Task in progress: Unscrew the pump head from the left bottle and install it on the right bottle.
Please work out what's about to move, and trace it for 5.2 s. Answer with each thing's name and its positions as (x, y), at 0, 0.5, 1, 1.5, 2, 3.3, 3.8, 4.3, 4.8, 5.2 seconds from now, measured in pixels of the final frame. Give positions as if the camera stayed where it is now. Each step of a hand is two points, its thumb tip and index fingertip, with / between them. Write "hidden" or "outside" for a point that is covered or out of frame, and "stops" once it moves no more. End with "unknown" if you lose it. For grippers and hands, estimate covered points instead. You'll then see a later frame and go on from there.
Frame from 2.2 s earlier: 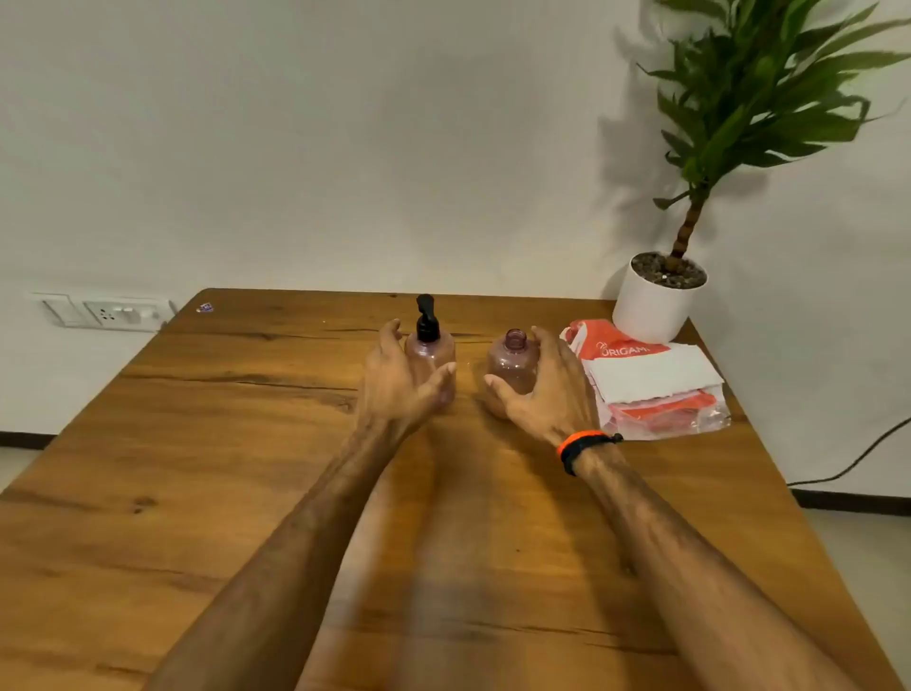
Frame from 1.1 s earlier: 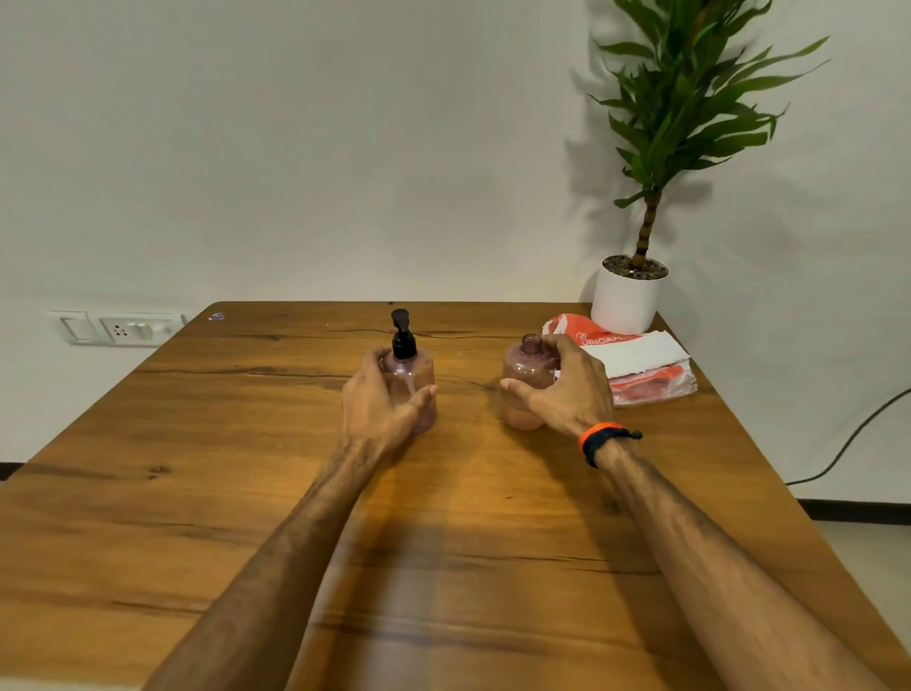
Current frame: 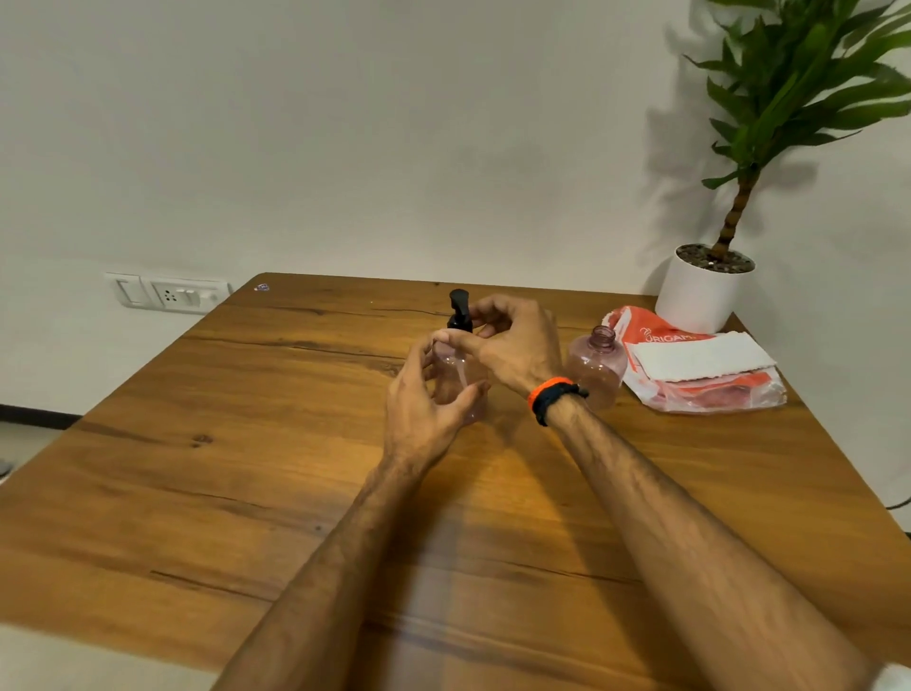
black pump head with tube: (460, 312) (461, 312) (461, 310) (460, 308) (460, 310) (459, 310) (459, 307) (458, 308) (474, 272) (489, 251)
right hand: (435, 329)/(464, 322) (446, 336)/(457, 319) (443, 334)/(460, 312) (443, 334)/(460, 311) (442, 334)/(460, 313) (443, 336)/(455, 308) (443, 335)/(460, 309) (441, 335)/(456, 312) (459, 295)/(469, 271) (468, 273)/(479, 251)

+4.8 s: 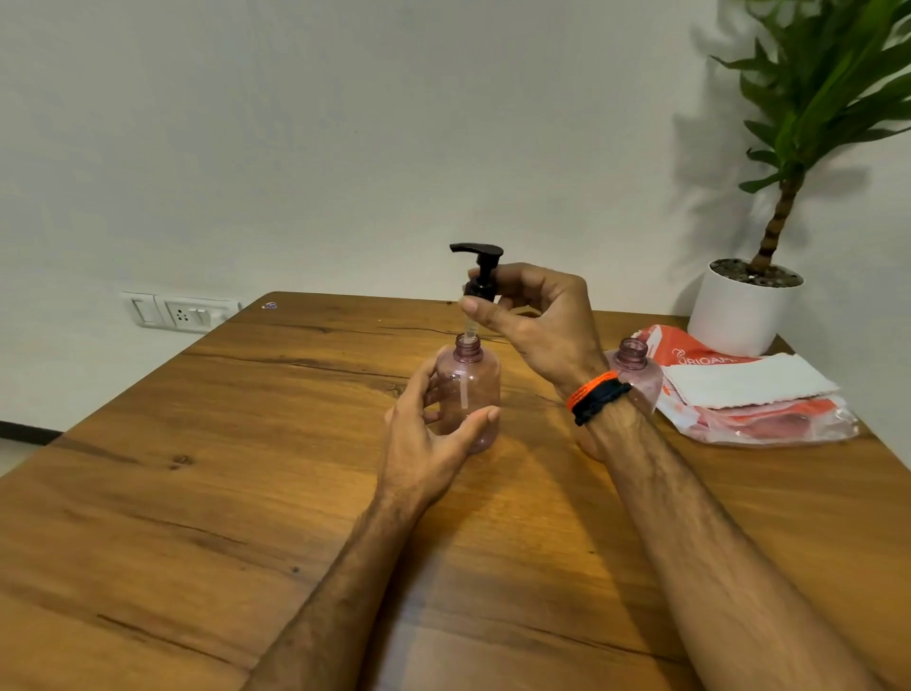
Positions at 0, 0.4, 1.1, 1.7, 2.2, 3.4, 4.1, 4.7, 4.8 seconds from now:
black pump head with tube: (484, 274) (500, 248) (631, 152) (710, 172) (648, 272) (637, 323) stops
translucent purple bottle with liquid: (628, 385) (628, 385) (628, 385) (626, 397) (627, 397) stops
left hand: (497, 410)/(449, 342) (497, 410)/(447, 340) (547, 358)/(460, 281) (662, 435)/(597, 362) (657, 435)/(601, 371) stops
right hand: (466, 299)/(478, 273) (476, 272)/(489, 249) (595, 181)/(613, 157) (680, 197)/(696, 176) (625, 294)/(638, 273) (622, 362)/(617, 334) (613, 361)/(632, 333) (619, 362)/(629, 333) (623, 361)/(618, 329)

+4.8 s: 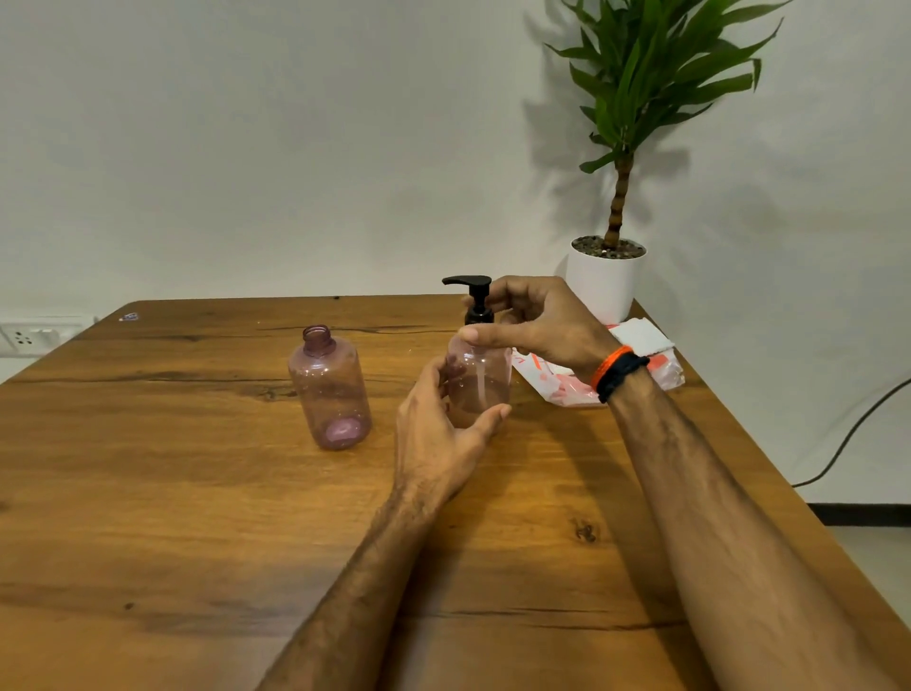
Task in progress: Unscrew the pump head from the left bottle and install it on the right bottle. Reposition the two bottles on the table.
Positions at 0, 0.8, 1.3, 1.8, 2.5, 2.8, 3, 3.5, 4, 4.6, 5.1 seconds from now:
black pump head with tube: (478, 302) (481, 302) (481, 304) (479, 305) (478, 305) (480, 305) (480, 304) (481, 305) (479, 306) (477, 301) (472, 284)
translucent purple bottle with liquid: (478, 380) (478, 381) (478, 381) (479, 380) (478, 380) (479, 380) (479, 379) (477, 378) (477, 380) (477, 373) (472, 352)
left hand: (510, 406)/(457, 350) (510, 407)/(460, 350) (510, 407)/(460, 348) (509, 407)/(460, 348) (510, 406)/(462, 348) (510, 408)/(461, 351) (511, 408)/(459, 349) (513, 408)/(463, 357) (521, 415)/(464, 362) (489, 442)/(441, 373) (466, 431)/(428, 376)
right hand: (465, 339)/(468, 309) (461, 341)/(480, 312) (463, 345)/(479, 316) (468, 344)/(478, 314) (472, 342)/(476, 307) (476, 338)/(465, 307) (476, 340)/(468, 310) (461, 333)/(478, 305) (460, 338)/(483, 306) (505, 426)/(502, 375) (488, 403)/(490, 371)

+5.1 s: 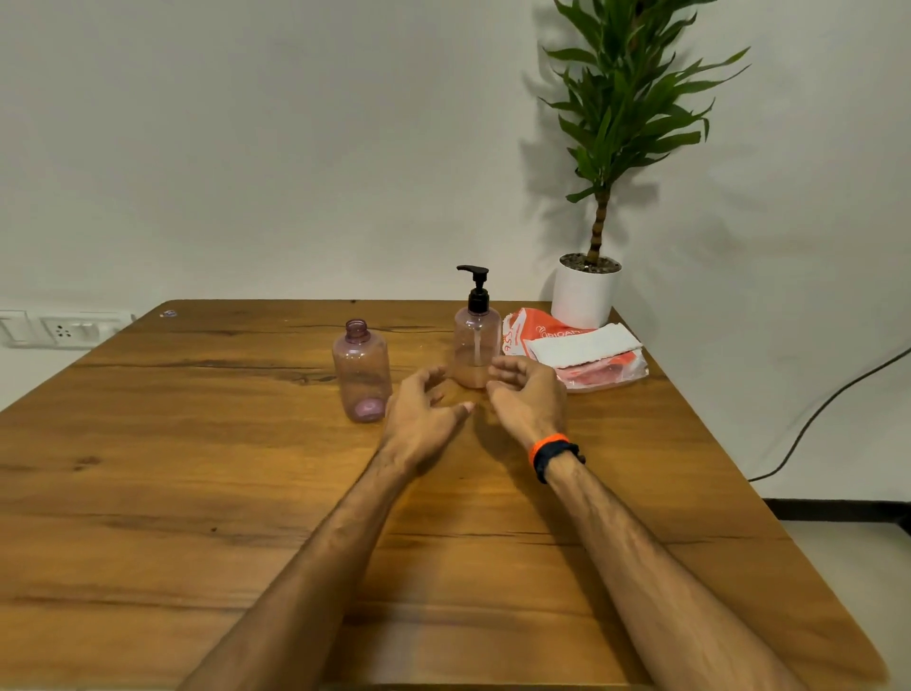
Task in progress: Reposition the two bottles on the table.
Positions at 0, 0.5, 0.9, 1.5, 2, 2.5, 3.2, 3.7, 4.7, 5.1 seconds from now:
black pump head with tube: (478, 291) (478, 291) (478, 291) (478, 291) (478, 291) (478, 291) (478, 291) (479, 291) (470, 344) (478, 351)
translucent purple bottle: (362, 372) (362, 372) (366, 368) (591, 367) (652, 386) stops
translucent purple bottle with liquid: (477, 346) (477, 346) (477, 346) (477, 346) (477, 346) (477, 346) (477, 346) (474, 340) (503, 405) (511, 413)
left hand: (473, 406)/(442, 364) (323, 444)/(302, 424) (318, 442)/(303, 423) (524, 429)/(503, 407) (540, 437)/(521, 414) (539, 438)/(519, 416) (396, 417)/(379, 401) (387, 418)/(374, 401) (368, 428)/(358, 410) (326, 433)/(315, 416)
right hand: (490, 385)/(491, 361) (342, 395)/(394, 345) (331, 384)/(378, 355) (551, 381)/(594, 357) (613, 395)/(657, 379) (629, 385)/(705, 358) (473, 344)/(509, 296) (441, 343)/(482, 257) (464, 399)/(456, 306) (473, 407)/(460, 320)

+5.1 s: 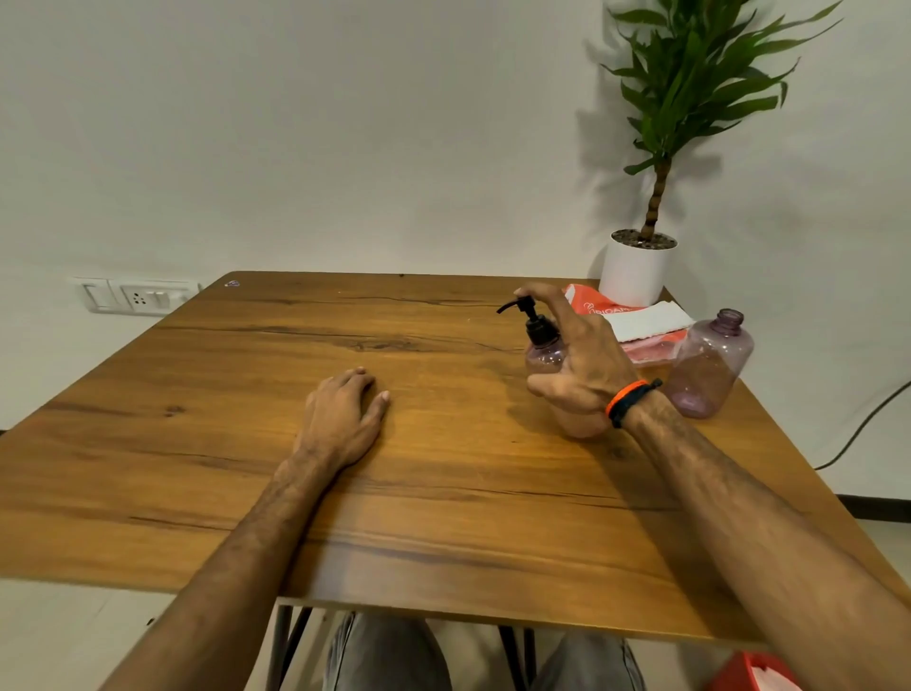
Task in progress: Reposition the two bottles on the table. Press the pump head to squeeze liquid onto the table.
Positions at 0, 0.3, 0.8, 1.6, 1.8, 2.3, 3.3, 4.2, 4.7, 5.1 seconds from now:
black pump head with tube: (535, 319) (531, 322) (518, 337) (530, 332) (529, 331) (540, 310) (531, 287) (499, 255) stops
translucent purple bottle with liquid: (564, 382) (562, 383) (559, 394) (572, 393) (569, 392) (549, 382) (525, 346) (499, 306) stops
left hand: (385, 394)/(372, 379) (384, 395)/(372, 381) (383, 396)/(371, 381) (383, 395)/(371, 382) (383, 395)/(371, 381) (383, 394)/(371, 380) (383, 395)/(371, 383) (382, 394)/(373, 378) (523, 349)/(517, 340) (579, 322)/(577, 314)
right hand: (529, 373)/(519, 288) (528, 375)/(514, 294) (518, 390)/(495, 304) (530, 389)/(512, 305) (531, 388)/(512, 303) (521, 367)/(536, 264) (498, 363)/(539, 322) (524, 357)/(538, 363) (601, 403)/(626, 425) (604, 406)/(629, 423)

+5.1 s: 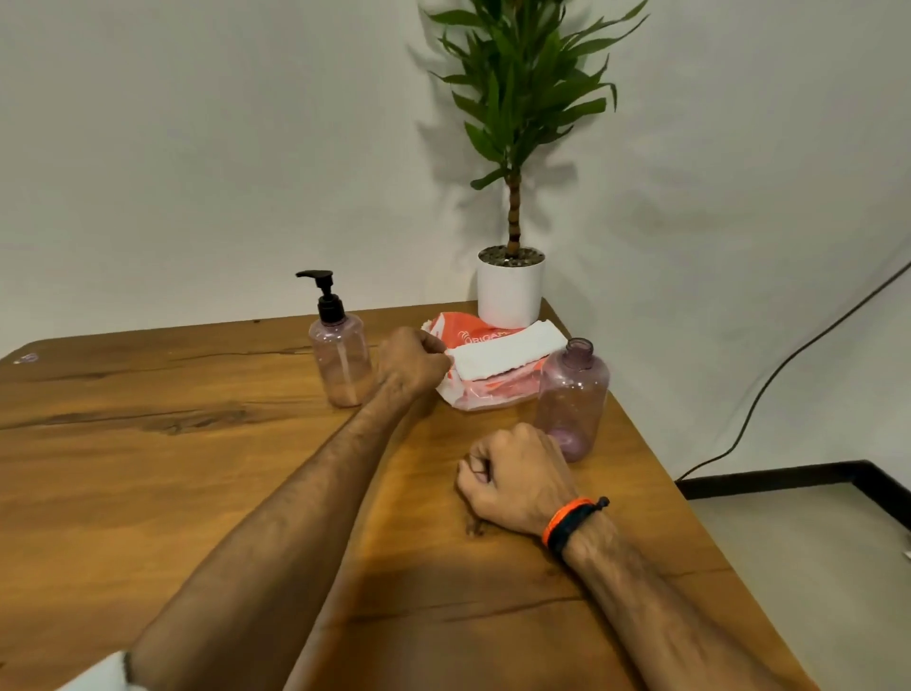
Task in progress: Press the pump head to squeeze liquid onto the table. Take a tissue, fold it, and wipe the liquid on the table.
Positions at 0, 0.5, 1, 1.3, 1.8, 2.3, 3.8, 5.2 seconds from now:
white tissue sheet: (507, 350) (507, 350) (513, 349) (509, 337) (499, 332) (446, 394) (293, 407) (232, 547)
left hand: (442, 359)/(442, 349) (467, 380)/(466, 354) (462, 366)/(466, 357) (455, 339)/(456, 338) (451, 338)/(452, 330) (394, 400)/(402, 390) (162, 500)/(160, 471) (134, 525)/(150, 511)
right hand: (463, 465)/(494, 482) (457, 457)/(488, 474) (456, 455)/(484, 472) (455, 456)/(487, 474) (454, 454)/(486, 474) (420, 390)/(420, 414) (317, 394)/(314, 392) (243, 567)/(222, 536)

